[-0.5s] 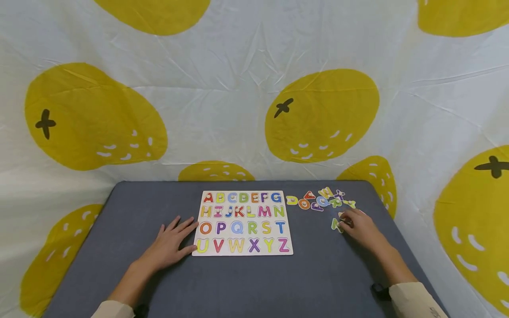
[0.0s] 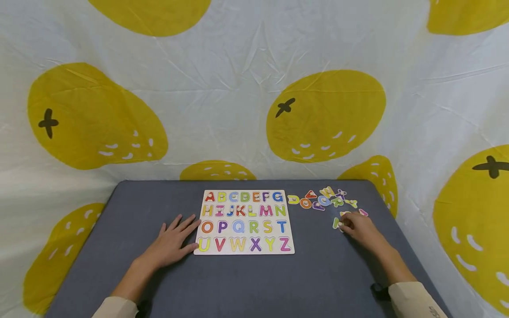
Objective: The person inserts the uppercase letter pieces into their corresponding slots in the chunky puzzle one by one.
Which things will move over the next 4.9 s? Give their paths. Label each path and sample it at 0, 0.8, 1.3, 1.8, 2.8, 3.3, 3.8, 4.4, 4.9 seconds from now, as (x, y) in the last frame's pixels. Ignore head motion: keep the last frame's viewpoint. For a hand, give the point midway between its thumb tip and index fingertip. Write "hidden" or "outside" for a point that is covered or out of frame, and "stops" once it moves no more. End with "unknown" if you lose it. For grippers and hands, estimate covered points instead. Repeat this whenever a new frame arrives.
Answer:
green letter N piece: (338, 223) (331, 222) (306, 218) (286, 213) (279, 211) stops
right hand: (346, 225) (339, 224) (313, 218) (289, 212) (285, 212) (296, 208) (308, 203) stops

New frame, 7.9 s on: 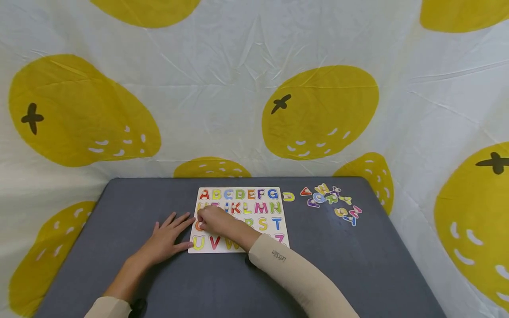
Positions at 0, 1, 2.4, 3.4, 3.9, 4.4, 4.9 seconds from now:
purple letter P piece: (313, 203) (313, 203) (312, 204) (298, 208) (274, 214) (242, 217) (220, 224)
right hand: (204, 225) (248, 207) (318, 203) (305, 206) (278, 214) (246, 216) (227, 224)

